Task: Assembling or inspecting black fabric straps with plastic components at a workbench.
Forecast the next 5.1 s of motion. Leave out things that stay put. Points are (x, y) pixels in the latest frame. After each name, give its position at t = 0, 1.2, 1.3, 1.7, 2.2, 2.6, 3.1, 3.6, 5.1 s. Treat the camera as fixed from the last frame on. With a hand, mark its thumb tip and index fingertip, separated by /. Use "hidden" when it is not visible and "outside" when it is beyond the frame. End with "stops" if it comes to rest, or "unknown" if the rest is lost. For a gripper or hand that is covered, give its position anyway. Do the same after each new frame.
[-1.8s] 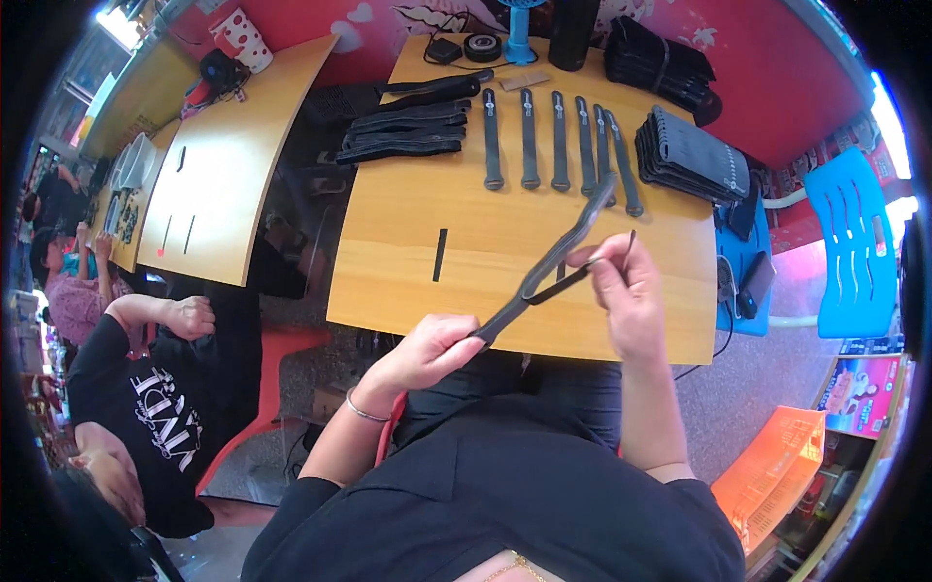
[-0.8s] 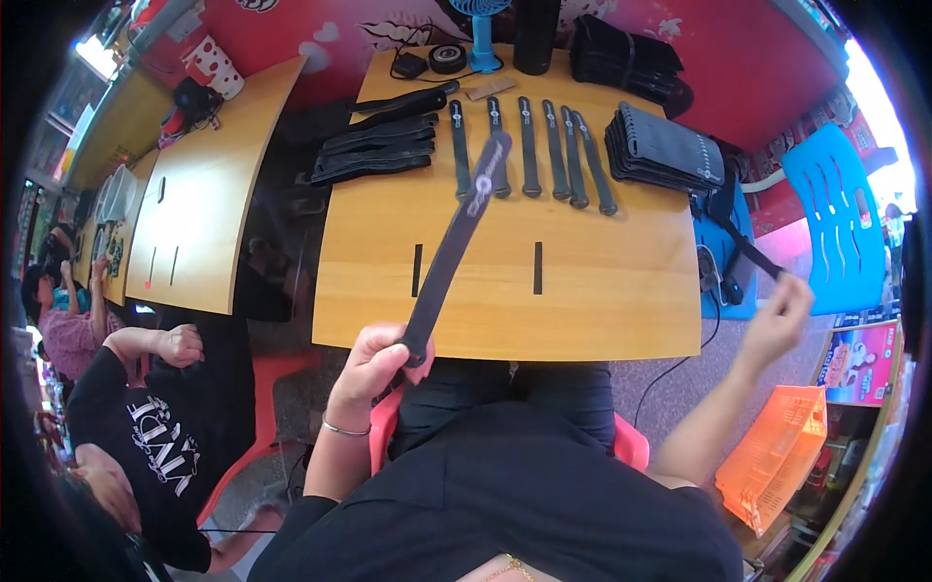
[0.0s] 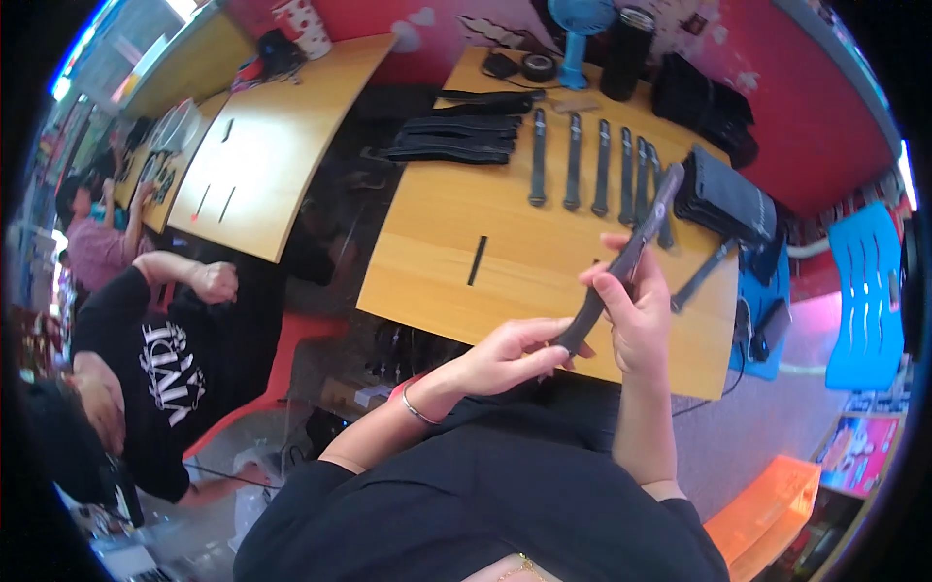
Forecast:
black fabric strap with white logo: (619, 269) (534, 231) (512, 226) (482, 223) (492, 220) (492, 228) (500, 231) outside (488, 11)
thin metal pick tool: hidden (601, 297) (592, 304) (591, 297) (588, 301) (586, 304) (585, 298) (681, 68) (607, 85)
left hand: (565, 344)/(591, 331) (536, 314)/(558, 290) (528, 301)/(547, 281) (498, 276)/(518, 261) (496, 262)/(517, 255) (494, 263)/(516, 260) (506, 280)/(522, 272) (546, 20)/(581, 18) (574, 48)/(565, 33)
right hand: (600, 270)/(609, 239) (584, 307)/(581, 303) (579, 314)/(579, 310) (600, 286)/(594, 299) (592, 281)/(581, 285) (605, 271)/(580, 287) (596, 272)/(571, 277) (683, 73)/(646, 41) (617, 95)/(602, 55)

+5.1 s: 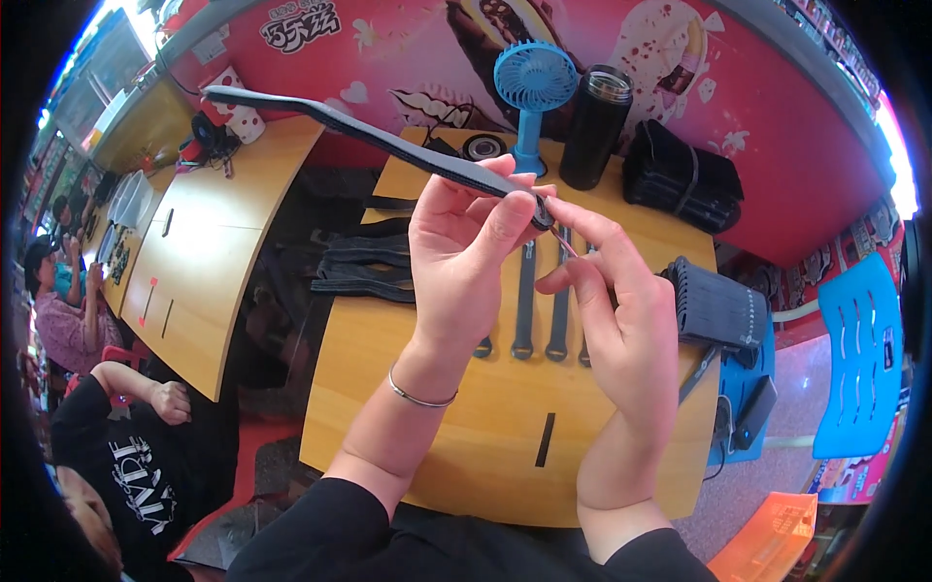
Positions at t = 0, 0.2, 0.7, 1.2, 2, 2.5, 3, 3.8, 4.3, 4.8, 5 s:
black fabric strap with white logo: (386, 141) (379, 146) (444, 119) (543, 113) (615, 205) (586, 401) (557, 390) (531, 425) (473, 414) (476, 457) (443, 442)
thin metal pick tool: (569, 250) (577, 250) (564, 255) (579, 240) (541, 398) (502, 516) (486, 496) (481, 508) (500, 518) (533, 528) (536, 533)
left hand: (521, 194)/(508, 159) (524, 200)/(510, 157) (525, 195)/(510, 184) (553, 210)/(552, 180) (505, 379)/(514, 369) (478, 498)/(470, 488) (455, 476)/(459, 472) (455, 503)/(454, 484) (485, 500)/(460, 502) (472, 511)/(483, 525) (472, 513)/(477, 527)
right hand: (585, 261)/(565, 201) (585, 267)/(566, 207) (576, 267)/(554, 218) (589, 241)/(571, 197) (548, 406)/(536, 372) (507, 514)/(487, 499) (494, 496)/(477, 482) (494, 508)/(468, 494) (518, 517)/(488, 504) (473, 533)/(491, 518) (480, 533)/(484, 527)

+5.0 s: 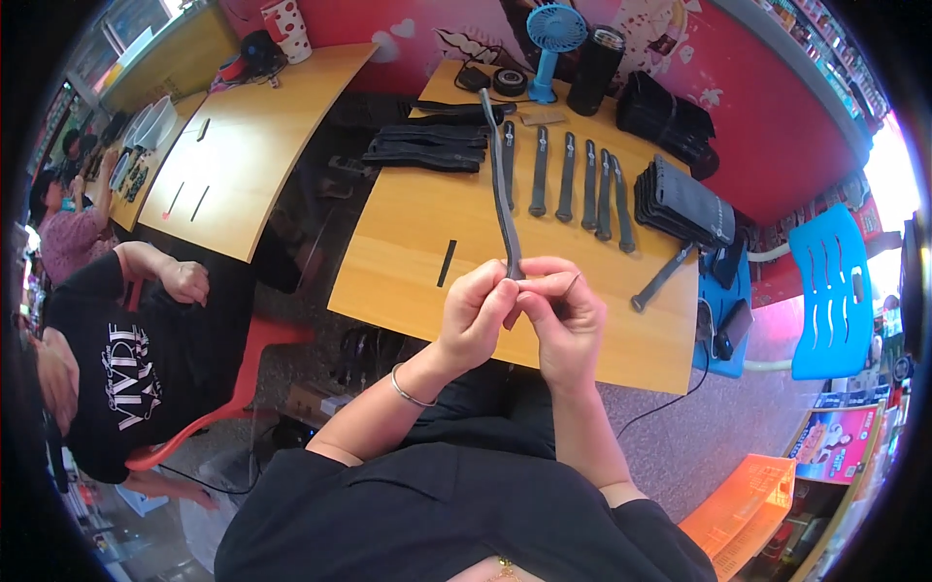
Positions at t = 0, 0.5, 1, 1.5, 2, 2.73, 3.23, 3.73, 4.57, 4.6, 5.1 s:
black fabric strap with white logo: (499, 189) (495, 216) (480, 241) (524, 354) (529, 230) (552, 263) (474, 276) (443, 267) (427, 265) (425, 264) (421, 248)
black fabric strap with white logo: hidden (520, 298) (623, 308) (686, 313) (728, 306) (662, 323) stops
thin metal pick tool: (569, 287) (568, 277) hidden hidden hidden (583, 292) (574, 301) (531, 325) (526, 327) (527, 327) (517, 323)
left hand: (513, 275)/(514, 301) (507, 297)/(508, 316) (505, 305)/(500, 320) (434, 374)/(410, 382) (462, 294)/(457, 337) (527, 333)/(550, 353) (510, 319)/(527, 313) (485, 287)/(496, 277) (491, 295)/(495, 278) stops
right hand: (520, 292)/(524, 284) (531, 285)/(526, 277) (510, 300)/(502, 283) (775, 282)/(765, 267) (714, 338)/(720, 327) (554, 298)/(555, 259) (562, 304)/(554, 270) (539, 329)/(537, 290) (530, 332)/(528, 290) (530, 331)/(528, 290) (528, 323)/(516, 298)

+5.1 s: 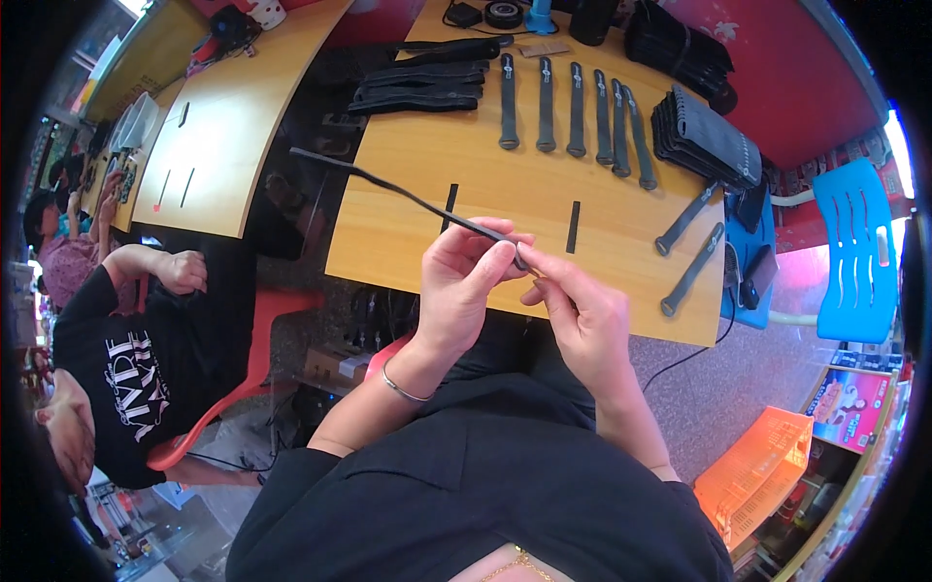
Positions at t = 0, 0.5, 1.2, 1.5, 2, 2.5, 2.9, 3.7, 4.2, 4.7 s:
black fabric strap with white logo: (415, 198) (504, 149) (480, 147) (486, 143) (486, 153) (492, 148) (482, 151) (463, 165) (447, 195) (494, 226)
thin metal pick tool: (536, 276) (530, 270) (523, 262) (520, 259) (517, 269) hidden hidden hidden hidden hidden
left hand: (507, 242)/(509, 218) (522, 254)/(518, 232) (512, 242)/(514, 224) (512, 242)/(518, 224) (510, 243)/(517, 231) (511, 235)/(514, 228) (516, 236)/(517, 221) (503, 246)/(497, 246) (519, 267)/(512, 265) (504, 310)/(488, 308)
right hand: (548, 276)/(533, 247) (537, 264)/(528, 242) (530, 252)/(524, 231) (529, 255)/(526, 233) (533, 263)/(526, 238) (533, 256)/(527, 231) (533, 243)/(529, 225) (541, 250)/(531, 235) (529, 254)/(531, 241) (603, 225)/(600, 234)

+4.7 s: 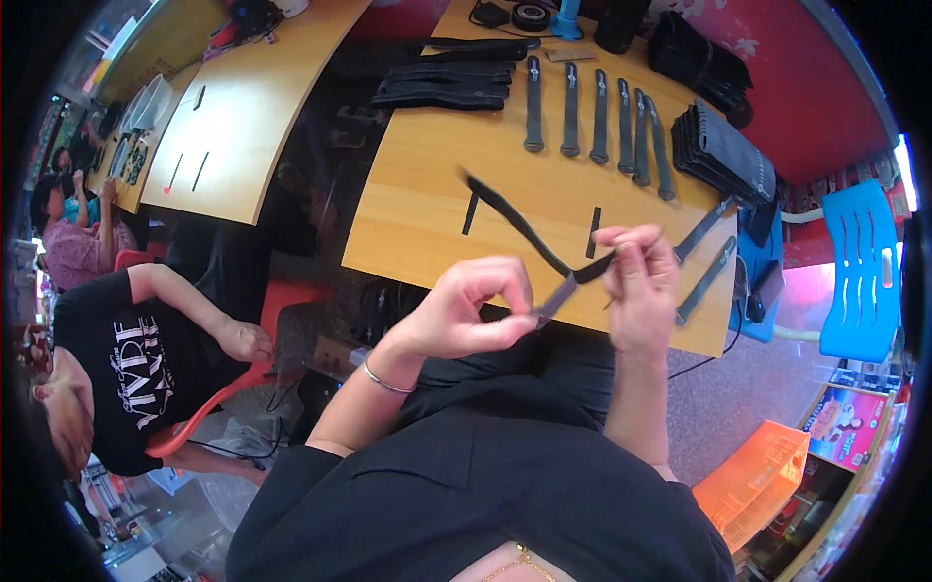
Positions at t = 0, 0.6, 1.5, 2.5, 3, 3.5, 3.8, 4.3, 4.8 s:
black fabric strap with white logo: (524, 230) (454, 210) (292, 212) (429, 189) (547, 279) (287, 229) (355, 239) (522, 289) (604, 289)
black fabric strap with white logo: (590, 271) hidden hidden (500, 221) (771, 206) (396, 85) (382, 180) (382, 180) (393, 172)
thin metal pick tool: hidden hidden (257, 142) (271, 119) stops
left hand: (530, 313)/(514, 311) (513, 277)/(545, 234) (324, 241)/(348, 196) (477, 247)/(511, 237) (477, 294)/(512, 311) (283, 261)/(323, 250) (344, 274)/(379, 274) (483, 284)/(487, 278) (427, 222)/(420, 192)
right hand: (630, 236)/(626, 245) (529, 290)/(530, 272) (274, 127)/(267, 130) (510, 194)/(487, 190) (837, 183)/(819, 172) (446, 155)/(427, 127) (420, 221)/(417, 188) (583, 308)/(575, 287) (654, 319)/(655, 308)

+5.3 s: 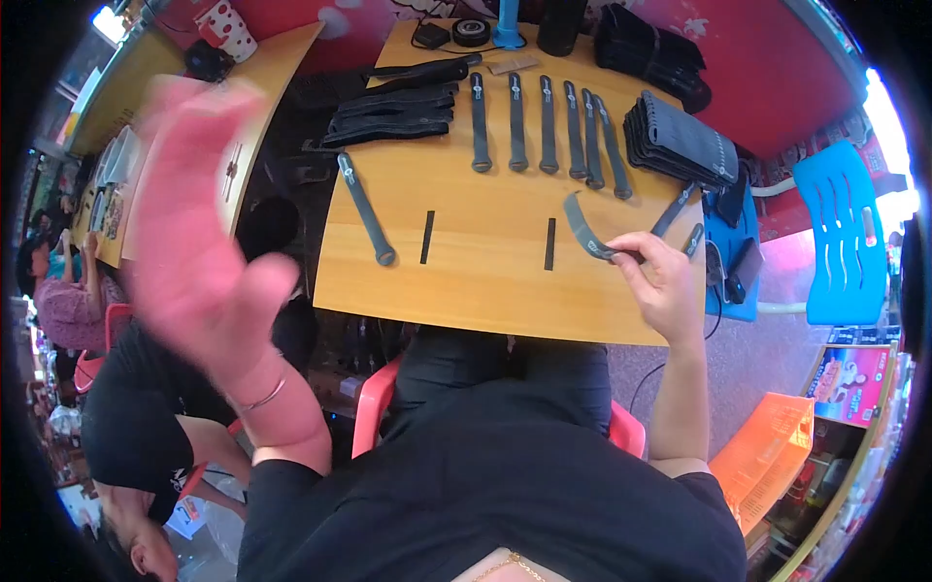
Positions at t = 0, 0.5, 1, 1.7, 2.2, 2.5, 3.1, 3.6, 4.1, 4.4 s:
black fabric strap with white logo: (581, 230) (538, 242) (504, 266) (446, 258) (383, 295) (323, 331) (197, 413) (487, 266) (481, 259) (482, 221)
left hand: (284, 254)/(191, 113) (325, 332)/(234, 79) (589, 373)/(562, 131) (421, 267)/(425, 265) outside outside (293, 337)/(299, 326) (447, 266)/(449, 253) (422, 250)/(435, 244) (414, 208)/(414, 199)
right hand: (620, 253)/(616, 242) (595, 274)/(590, 265) (582, 307)/(576, 298) (524, 382)/(514, 366) unknown

